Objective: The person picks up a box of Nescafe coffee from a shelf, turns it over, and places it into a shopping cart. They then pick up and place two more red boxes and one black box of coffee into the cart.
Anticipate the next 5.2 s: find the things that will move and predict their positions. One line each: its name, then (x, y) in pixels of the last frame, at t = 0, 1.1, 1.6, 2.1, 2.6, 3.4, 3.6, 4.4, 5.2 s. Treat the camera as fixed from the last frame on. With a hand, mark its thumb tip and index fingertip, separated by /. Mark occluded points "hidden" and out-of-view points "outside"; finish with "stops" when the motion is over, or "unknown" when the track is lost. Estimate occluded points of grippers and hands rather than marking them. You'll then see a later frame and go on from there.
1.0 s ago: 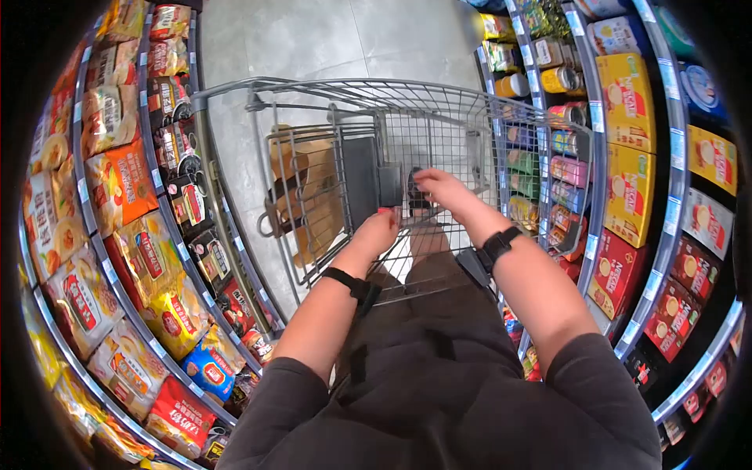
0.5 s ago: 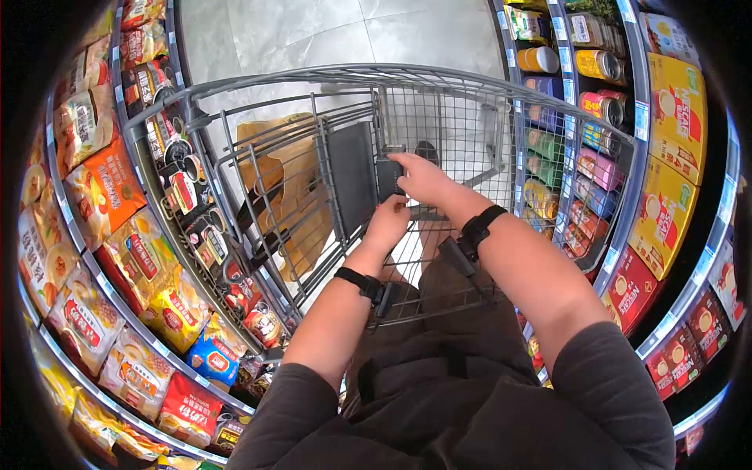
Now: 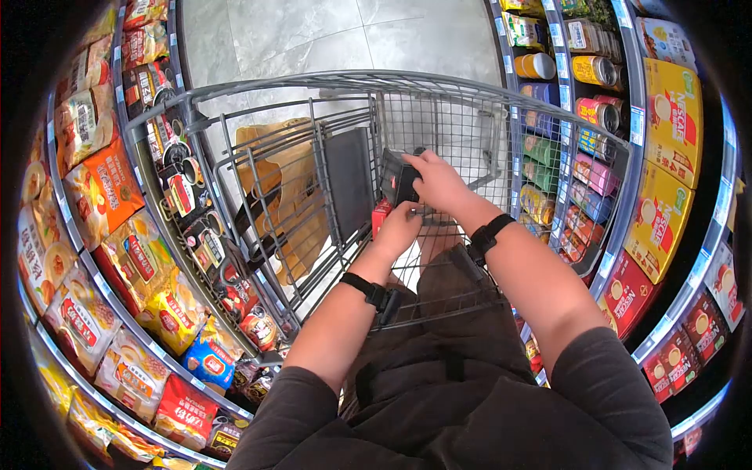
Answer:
black Nescafe coffee box: (401, 179) (432, 176) (449, 183) (385, 378) outside (517, 469) (523, 465) (570, 450) (607, 428)
left hand: (418, 217)/(417, 206) (435, 206)/(428, 189) (429, 219)/(433, 189) (367, 396)/(393, 409) (402, 463)/outside (526, 468)/(552, 464) (533, 463)/(550, 451) (562, 450)/(581, 446) (601, 428)/(621, 417)
right hand: (422, 182)/(409, 159) (445, 197)/(451, 174) (468, 199)/(465, 173) (480, 380)/(465, 330) outside/(475, 446) outside/(531, 448) outside/(531, 451) (544, 453)/(564, 442) (590, 436)/(600, 427)

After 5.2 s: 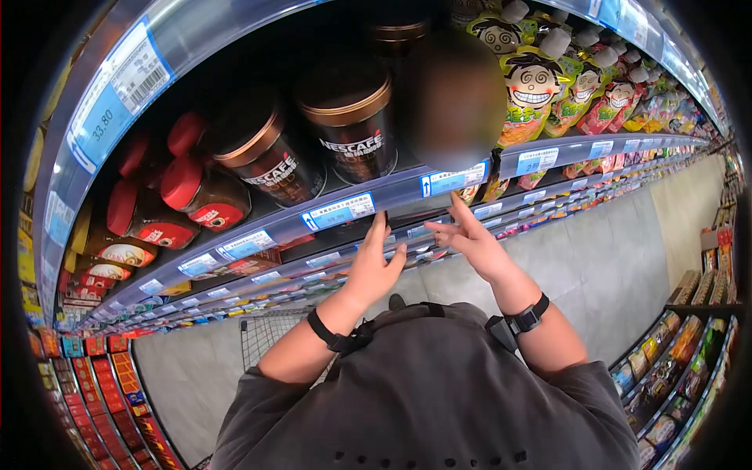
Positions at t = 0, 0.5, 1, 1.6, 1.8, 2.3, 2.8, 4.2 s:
left hand: (404, 247)/(379, 206) (407, 240)/(379, 196) (409, 244)/(376, 204) (407, 251)/(381, 218) (390, 275)/(366, 250) (388, 400)/(363, 392) (356, 454)/(334, 450) outside
right hand: (443, 237)/(451, 191) (428, 222)/(442, 185) (431, 227)/(449, 190) (524, 269)/(507, 248) (556, 276)/(541, 262) (533, 300)/(517, 295) (501, 326)/(485, 325) (316, 439)/(313, 434)

